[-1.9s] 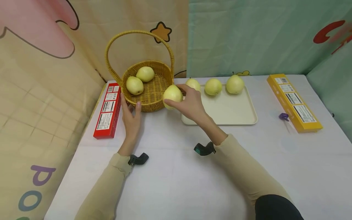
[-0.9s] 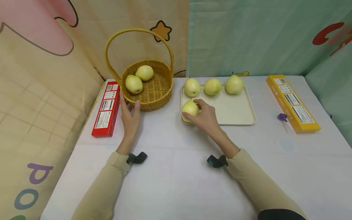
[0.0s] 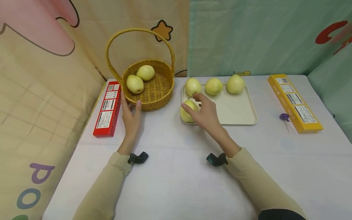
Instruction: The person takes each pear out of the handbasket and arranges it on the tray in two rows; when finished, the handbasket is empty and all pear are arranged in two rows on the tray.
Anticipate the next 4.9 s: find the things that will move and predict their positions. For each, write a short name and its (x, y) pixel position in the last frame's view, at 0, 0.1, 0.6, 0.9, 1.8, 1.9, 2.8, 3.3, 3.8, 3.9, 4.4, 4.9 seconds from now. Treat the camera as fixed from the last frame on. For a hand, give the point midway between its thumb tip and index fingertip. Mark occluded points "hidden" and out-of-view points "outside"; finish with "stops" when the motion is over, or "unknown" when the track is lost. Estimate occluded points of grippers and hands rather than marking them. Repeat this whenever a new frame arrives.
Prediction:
pale yellow-green pear: (135, 84) (135, 84) (135, 84) (135, 84) (134, 84) (134, 84) (133, 89) (135, 86) (142, 80) (146, 79) (168, 82) (189, 87)
right hand: (186, 100) (184, 98) (154, 86) (145, 82) (136, 78) (135, 78) (131, 84) (132, 84) (139, 79) (143, 78) (166, 80) (189, 86)

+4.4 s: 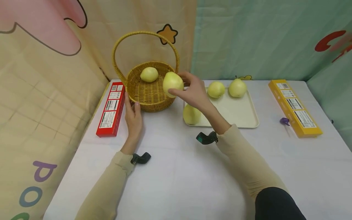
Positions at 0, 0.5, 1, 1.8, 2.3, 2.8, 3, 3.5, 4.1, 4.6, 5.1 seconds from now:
pale yellow-green pear: (173, 84) (194, 90) (210, 100) (219, 115) (220, 114) (219, 114) (214, 114) (211, 115) (219, 114) stops
right hand: (171, 82) (193, 88) (211, 98) (220, 113) (221, 112) (220, 110) (219, 110) (212, 110) (218, 112) (216, 110) (217, 103)

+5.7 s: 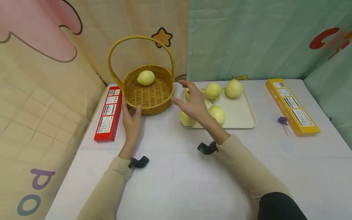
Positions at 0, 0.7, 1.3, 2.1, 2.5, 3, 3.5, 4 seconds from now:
pale yellow-green pear: (146, 78) (146, 78) (146, 78) (145, 77) (143, 79) (141, 81) (136, 88) (138, 92)
right hand: (174, 89) (149, 77) (144, 70) (141, 76) (140, 78) (138, 81) (132, 87) (133, 91)

